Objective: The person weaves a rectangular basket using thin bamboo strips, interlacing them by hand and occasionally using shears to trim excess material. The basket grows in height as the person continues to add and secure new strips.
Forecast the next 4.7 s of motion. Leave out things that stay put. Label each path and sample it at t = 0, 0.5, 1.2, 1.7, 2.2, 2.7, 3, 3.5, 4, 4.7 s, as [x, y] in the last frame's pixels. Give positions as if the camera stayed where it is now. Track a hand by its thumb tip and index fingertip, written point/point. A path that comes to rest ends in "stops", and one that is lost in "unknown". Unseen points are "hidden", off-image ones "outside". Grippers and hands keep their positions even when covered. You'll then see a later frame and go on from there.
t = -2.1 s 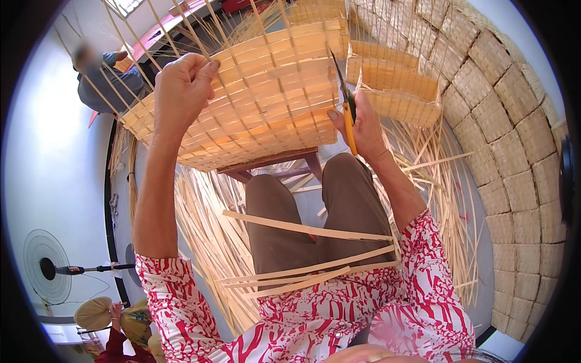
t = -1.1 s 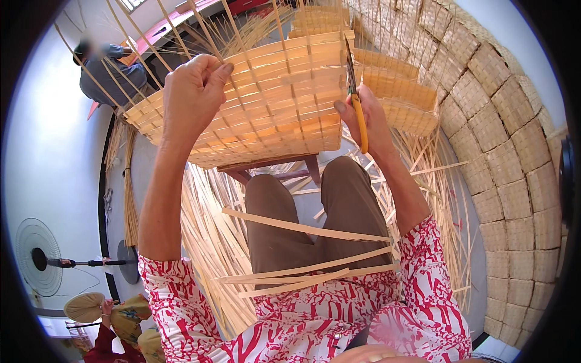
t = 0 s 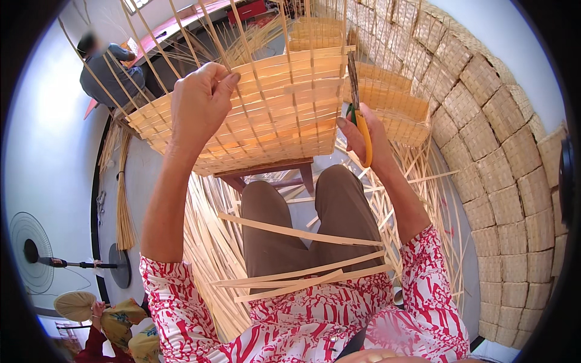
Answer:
woven bamboo basket: [256, 111] [254, 115] [209, 141] [213, 144] stops
yellow and green handled shears: [357, 109] [356, 94] [418, 218] hidden hidden hidden hidden hidden hidden hidden
bunch of short bamboo strips: [304, 274] [304, 274] [304, 274] [304, 274] [304, 274] [304, 274] [299, 273] [290, 268] [293, 291] [296, 312]
left hand: [234, 75]/[227, 85] [237, 77]/[228, 87] [269, 166]/[263, 152] [277, 244]/[275, 223] [277, 229]/[274, 227] [213, 246]/[214, 239] [232, 274]/[237, 273] [228, 266]/[237, 266] [235, 230]/[233, 228] [242, 228]/[242, 223]
right hand: [337, 120]/[350, 126] [340, 101]/[353, 104] [414, 219]/[423, 219] [393, 228]/[396, 231] [398, 198]/[396, 199] [394, 204]/[389, 192] [343, 222]/[332, 207] [341, 264]/[333, 252] [346, 289]/[336, 280] [353, 309]/[343, 299]

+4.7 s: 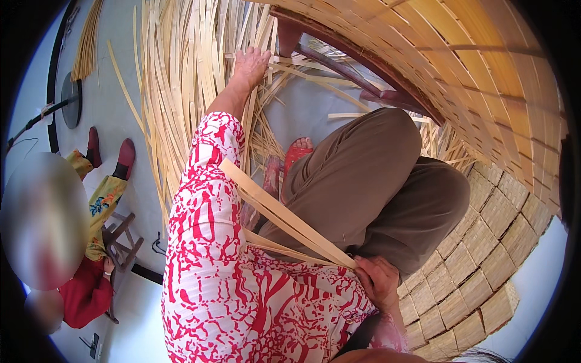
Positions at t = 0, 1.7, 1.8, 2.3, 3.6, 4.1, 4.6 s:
woven bamboo basket: [454, 68] [454, 68] [454, 68] [454, 68] outside [501, 44] [534, 104]
bunch of short bamboo strips: [290, 227] [324, 214] stops
long bamboo strip: hidden [499, 150] [512, 147] [519, 200] hidden hidden hidden
right hand: [357, 268]/[358, 257] [503, 205]/[492, 203] [503, 216]/[494, 215] [553, 202]/[552, 190] unknown

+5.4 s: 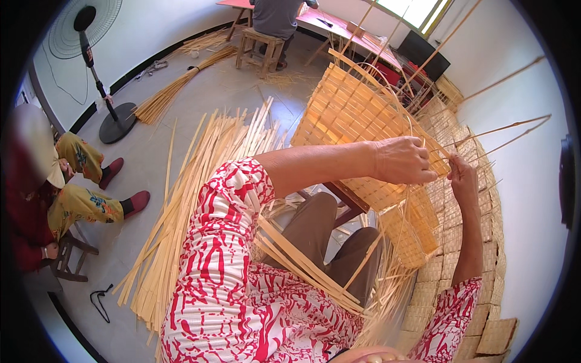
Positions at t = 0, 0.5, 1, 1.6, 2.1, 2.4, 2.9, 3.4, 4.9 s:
woven bamboo basket: [368, 132] [378, 143] [381, 139] [375, 139] [376, 140] [374, 141] [378, 141] [380, 146] [399, 161]
long bamboo strip: [409, 118] [419, 120] [431, 129] [428, 131] [422, 124] [430, 134] [424, 130] [427, 138] [449, 182]
left hand: [418, 176]/[434, 175] [460, 76]/[456, 38] [383, 87]/[389, 79] [375, 79]/[374, 78] [384, 103]/[400, 88] [388, 119]/[406, 101] [387, 118]/[404, 96] [383, 120]/[391, 98] [445, 178]/[438, 173]
right hand: [453, 160]/[449, 154] [451, 160]/[454, 147] [459, 175]/[453, 169] [454, 161]/[451, 156] [456, 168]/[454, 162] [454, 166]/[452, 162] [457, 172]/[455, 168] [459, 179]/[456, 175] [458, 196]/[451, 183]

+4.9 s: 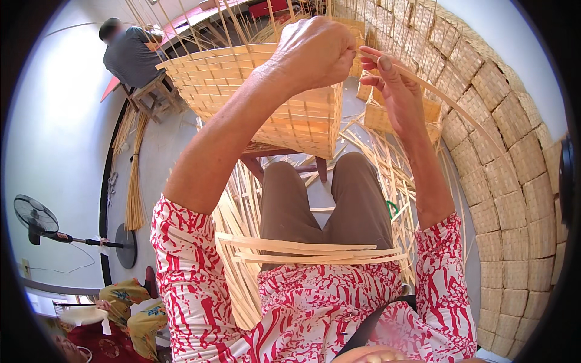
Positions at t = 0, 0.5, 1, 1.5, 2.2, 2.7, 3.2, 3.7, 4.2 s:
woven bamboo basket: [268, 98] [259, 96] [245, 90] [260, 105] [247, 103] [259, 93] [262, 84] [245, 101] [217, 119]
long bamboo strip: [363, 51] [355, 52] [345, 73] [347, 64] [251, 51] [188, 51] [188, 51] [188, 51] [157, 99]
left hand: [349, 54]/[338, 55] [342, 55]/[337, 55] [333, 66]/[326, 61] [327, 70]/[325, 67] [320, 64]/[326, 52] [261, 139]/[247, 123] [213, 85]/[227, 82] [176, 112]/[191, 105] [138, 113]/[154, 93]
right hand: [385, 58]/[365, 51] [364, 69]/[355, 53] [335, 76]/[342, 47] [362, 55]/[343, 55] [393, 79]/[367, 74] [321, 117]/[305, 112] [232, 112]/[216, 89] [199, 134]/[186, 120] [154, 97]/[158, 91]

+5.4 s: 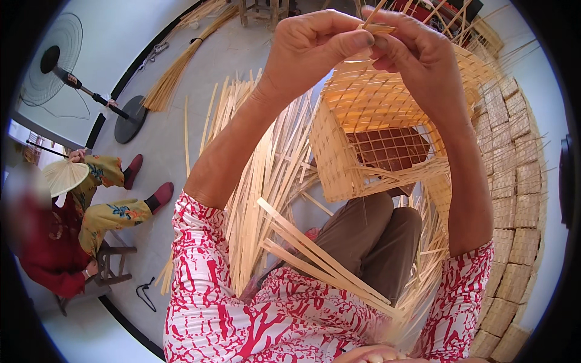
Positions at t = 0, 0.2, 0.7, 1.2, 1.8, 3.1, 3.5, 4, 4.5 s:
woven bamboo basket: [386, 123] [399, 121] [405, 118] [398, 118] [389, 95] [440, 116] [444, 128] [450, 135] [446, 138]
long bamboo strip: [379, 30] [373, 34] [385, 33] [384, 27] [410, 14] [468, 50] [504, 134] [496, 142] [501, 140]
left hand: [364, 39]/[371, 29] [357, 22]/[375, 21] [366, 37]/[378, 34] [371, 25]/[370, 18] [317, 2]/outside [512, 119]/[512, 112] [512, 134]/[509, 133] [513, 140]/[510, 141] [511, 164]/[530, 136]
right hand: [378, 39]/[369, 19] [362, 48]/outside [365, 53]/outside [370, 58]/outside [432, 144]/[442, 103] [508, 133]/[499, 120] [517, 148]/[510, 134] [513, 151]/[498, 134] [515, 148]/[503, 138]

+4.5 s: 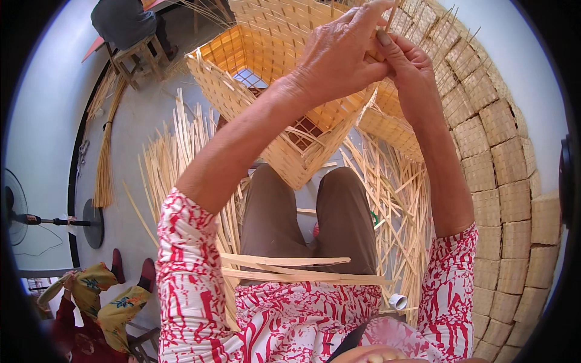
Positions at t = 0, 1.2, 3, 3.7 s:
woven bamboo basket: [286, 91] [294, 89] [288, 87] [306, 87]
long bamboo strip: [372, 41] [382, 30] [309, 25] [372, 29]
left hand: [390, 55]/[390, 6] [373, 84]/[376, 32] [263, 18]/[267, 15] [212, 25]/[237, 0]
right hand: [383, 35]/[364, 36] [395, 42]/[392, 39] [427, 58]/[416, 51] [421, 57]/[408, 48]

